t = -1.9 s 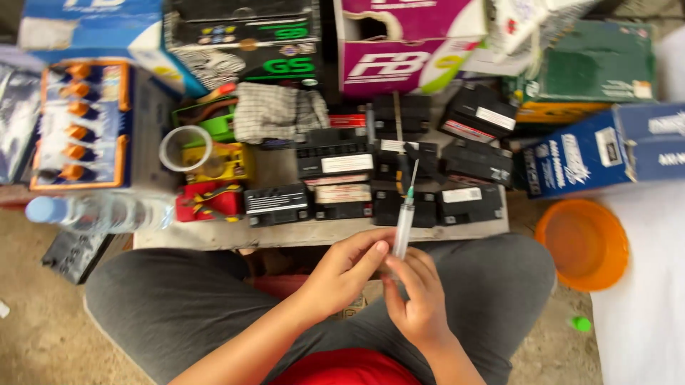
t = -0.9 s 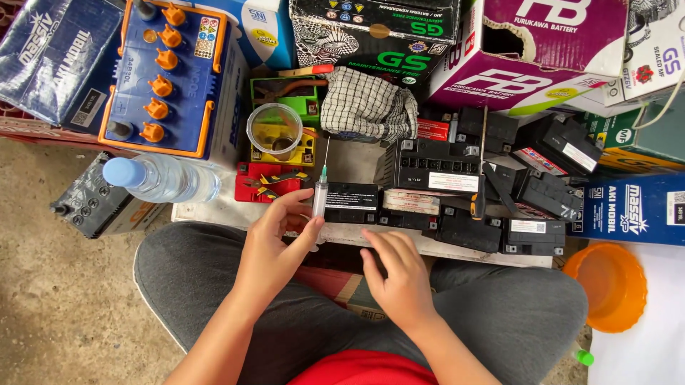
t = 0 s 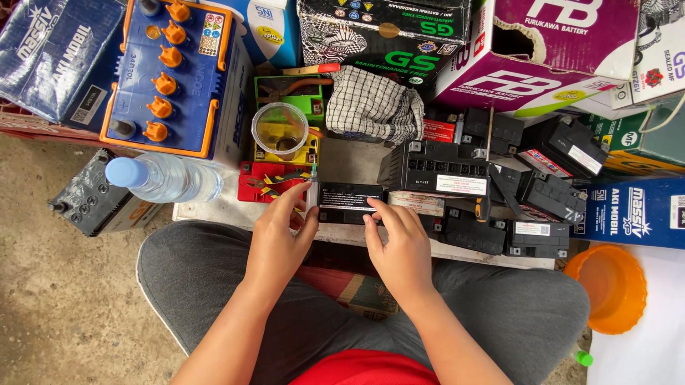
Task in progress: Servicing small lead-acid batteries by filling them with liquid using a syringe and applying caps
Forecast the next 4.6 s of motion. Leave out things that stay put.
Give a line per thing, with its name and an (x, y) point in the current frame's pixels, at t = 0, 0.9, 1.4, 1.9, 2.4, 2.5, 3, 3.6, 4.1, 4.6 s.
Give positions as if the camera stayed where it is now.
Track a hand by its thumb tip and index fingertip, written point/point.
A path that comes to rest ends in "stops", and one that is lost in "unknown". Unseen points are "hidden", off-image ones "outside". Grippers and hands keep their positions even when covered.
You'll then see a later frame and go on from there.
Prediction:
clear plastic syringe with needle: (311, 196) (299, 222) (288, 229) (285, 226) (283, 226) (285, 225) (283, 219) (248, 195) (247, 179) (248, 163)
left hand: (313, 212)/(308, 186) (296, 242)/(285, 235) (226, 239)/(227, 228) (258, 226)/(232, 184) (263, 233)/(245, 186) (236, 226)/(240, 185) (260, 230)/(265, 213) (246, 215)/(247, 191) (248, 198)/(242, 171) (253, 181)/(245, 154)
right hand: (368, 217)/(368, 200) (296, 234)/(299, 220) (285, 236)/(296, 221) (286, 230)/(294, 221) (284, 228)/(294, 224) (287, 227)/(295, 221) (290, 227)/(295, 225) (286, 229)/(283, 205) (320, 235)/(316, 218) (346, 250)/(339, 234)

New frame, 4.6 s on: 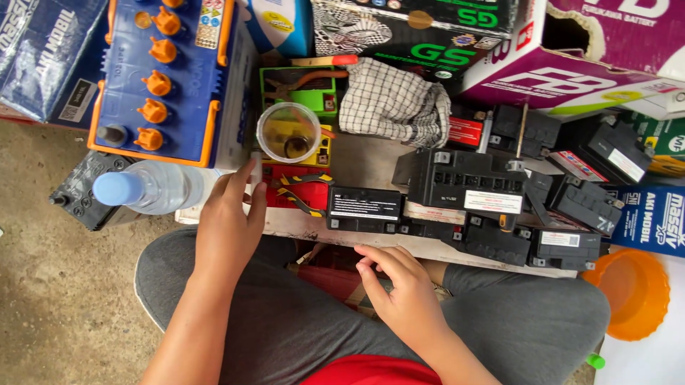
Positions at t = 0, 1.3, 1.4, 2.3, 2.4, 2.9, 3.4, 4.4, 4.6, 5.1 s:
left hand: (262, 188)/(253, 159) (263, 188)/(256, 162) (261, 190)/(254, 163) (261, 185)/(258, 156) (263, 184)/(258, 157) (259, 186)/(256, 156) (265, 181)/(262, 151) (254, 205)/(273, 177) (281, 212)/(309, 199) (291, 214)/(317, 209)
right hand: (362, 268)/(355, 250) (379, 219)/(378, 206) (379, 218)/(379, 204) (386, 217)/(381, 206) (387, 216)/(383, 204) (389, 213)/(387, 209) (411, 243)/(408, 236) (453, 179)/(449, 176) (450, 177)/(446, 176) (452, 175)/(455, 171)

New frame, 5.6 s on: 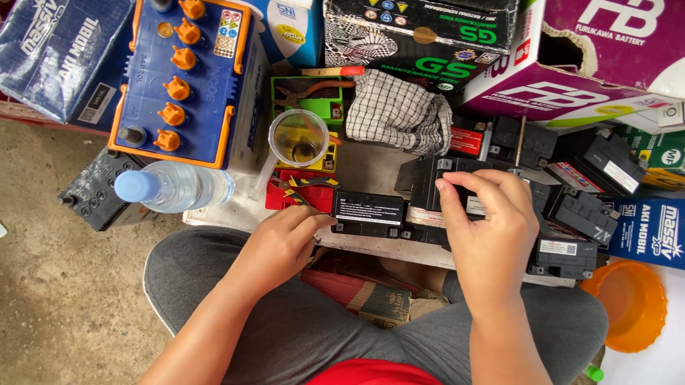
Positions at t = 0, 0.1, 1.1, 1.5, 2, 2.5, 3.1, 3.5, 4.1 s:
left hand: (310, 228)/(330, 221) (316, 233)/(333, 226) (296, 220)/(325, 205) (298, 220)/(325, 209) (316, 222)/(333, 216) stops
right hand: (444, 183)/(448, 178) (446, 183)/(448, 177) (454, 200)/(437, 180) (452, 205)/(440, 185) (376, 222)/(377, 207) (372, 211)/(375, 207) (483, 207)/(482, 208) (471, 186)/(471, 185) (477, 194)/(468, 187)

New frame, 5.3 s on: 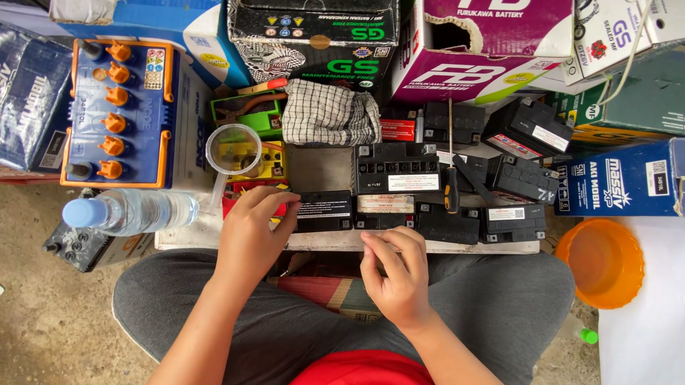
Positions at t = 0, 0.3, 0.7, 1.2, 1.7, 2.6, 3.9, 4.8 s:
left hand: (293, 205)/(296, 196) (350, 222)/(353, 214) (371, 218)/(375, 214) (336, 203)/(339, 190) (293, 196)/(297, 184) (291, 198)/(300, 190) (306, 202)/(308, 198) (322, 203)/(325, 200)
right hand: (370, 244)/(365, 234) (363, 231)/(367, 224) (380, 218)/(384, 213) (401, 177)/(398, 170) (390, 167)/(386, 162) (405, 180)/(389, 166) (325, 210)/(319, 197) (410, 172)/(404, 162)

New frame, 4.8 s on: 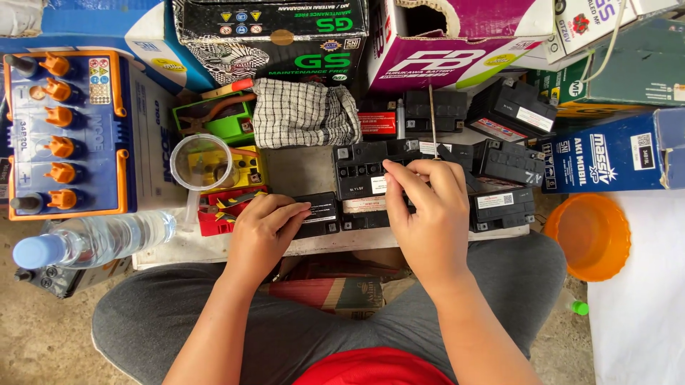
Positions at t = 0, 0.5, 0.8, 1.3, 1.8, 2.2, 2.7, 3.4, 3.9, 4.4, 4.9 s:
left hand: (304, 209)/(307, 206) (303, 208)/(306, 206) (303, 208)/(307, 206) (303, 208)/(306, 205) (304, 209)/(308, 207) (325, 221)/(328, 215) (369, 227)/(376, 219) (390, 203)/(390, 183) (370, 178)/(371, 150) (364, 177)/(373, 149) (363, 176)/(372, 151)
right hand: (393, 173)/(385, 164) (399, 169)/(389, 155) (407, 169)/(399, 150) (413, 175)/(393, 165) (413, 181)/(386, 168) (413, 188)/(393, 165) (380, 228)/(377, 217) (392, 189)/(394, 189) (398, 167)/(404, 159) (398, 171)/(402, 156) (402, 167)/(403, 158)

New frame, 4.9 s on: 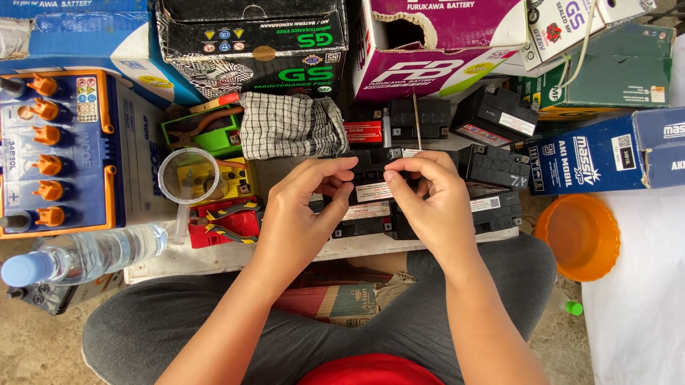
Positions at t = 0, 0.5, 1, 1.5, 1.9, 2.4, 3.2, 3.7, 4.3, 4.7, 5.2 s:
left hand: (348, 186)/(355, 163) (347, 186)/(353, 164) (346, 188)/(347, 158) (346, 187)/(346, 157) (347, 187)/(347, 157) (347, 189)/(349, 162) (345, 189)/(346, 162) (347, 188)/(348, 160) (346, 188)/(347, 160) (370, 183)/(377, 149) (395, 176)/(415, 129)
right hand: (387, 176)/(388, 167) (386, 173)/(385, 166) (385, 176)/(387, 169) (393, 180)/(384, 173) (387, 174)/(387, 170) (395, 172)/(392, 169) (393, 173)/(390, 170) (391, 169)/(390, 170) (395, 177)/(384, 172) (399, 187)/(404, 159) (400, 193)/(420, 159)

